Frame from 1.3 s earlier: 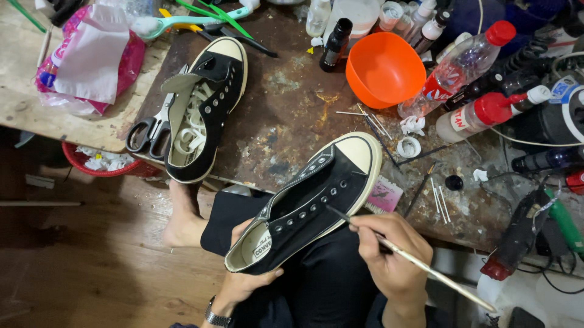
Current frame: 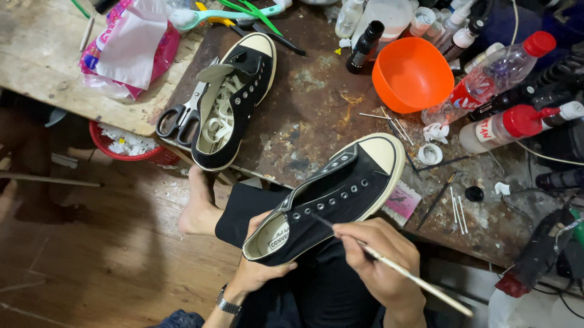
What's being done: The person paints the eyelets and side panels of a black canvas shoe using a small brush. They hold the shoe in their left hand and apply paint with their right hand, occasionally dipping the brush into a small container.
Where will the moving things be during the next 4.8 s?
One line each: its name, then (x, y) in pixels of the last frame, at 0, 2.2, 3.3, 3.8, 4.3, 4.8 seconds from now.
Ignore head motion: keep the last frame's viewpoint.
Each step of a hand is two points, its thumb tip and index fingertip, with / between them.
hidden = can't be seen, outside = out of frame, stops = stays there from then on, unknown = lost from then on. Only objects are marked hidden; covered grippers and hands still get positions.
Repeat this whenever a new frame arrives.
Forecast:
long wooden paintbrush: (391, 264) (433, 262) (403, 225) (396, 232) (408, 222) (409, 229)
left hand: (295, 264)/(274, 212) (204, 163)/(291, 183) (201, 160)/(294, 177) (204, 158)/(294, 178) stops
right hand: (348, 234)/(340, 229) (412, 243)/(410, 237) (363, 208)/(358, 200) (358, 212)/(354, 203) (370, 201)/(366, 194) (373, 206)/(366, 204)

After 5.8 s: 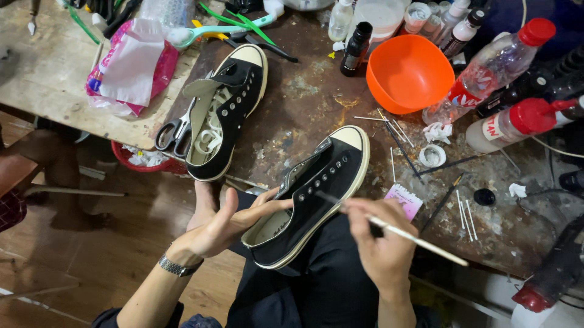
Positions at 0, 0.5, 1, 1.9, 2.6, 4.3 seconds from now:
long wooden paintbrush: (392, 229) (407, 205) (387, 183) (400, 149) (363, 134) (380, 184)
left hand: (194, 172)/(278, 187) (197, 173)/(278, 187) (220, 182)/(280, 188) (240, 193)/(278, 185) (231, 185)/(277, 185) (201, 173)/(279, 184)
right hand: (354, 207)/(348, 204) (366, 192)/(361, 190) (355, 183)/(356, 179) (366, 163)/(374, 159) (344, 156)/(370, 166) (342, 189)/(349, 190)

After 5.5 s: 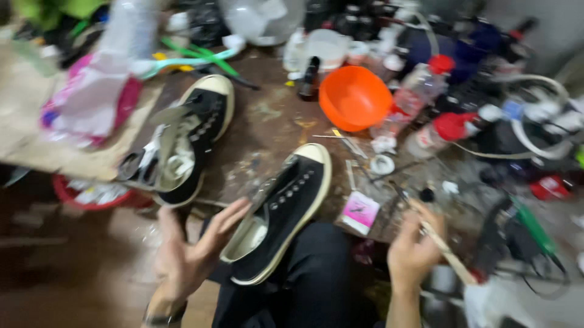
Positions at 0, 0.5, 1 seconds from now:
long wooden paintbrush: (433, 235) (402, 199) (391, 191)
left hand: (162, 211)/(247, 203) (245, 274)/(226, 216) (193, 214)/(211, 214)
right hand: (418, 214)/(410, 208) (416, 199)/(411, 178) (491, 206)/(512, 214)

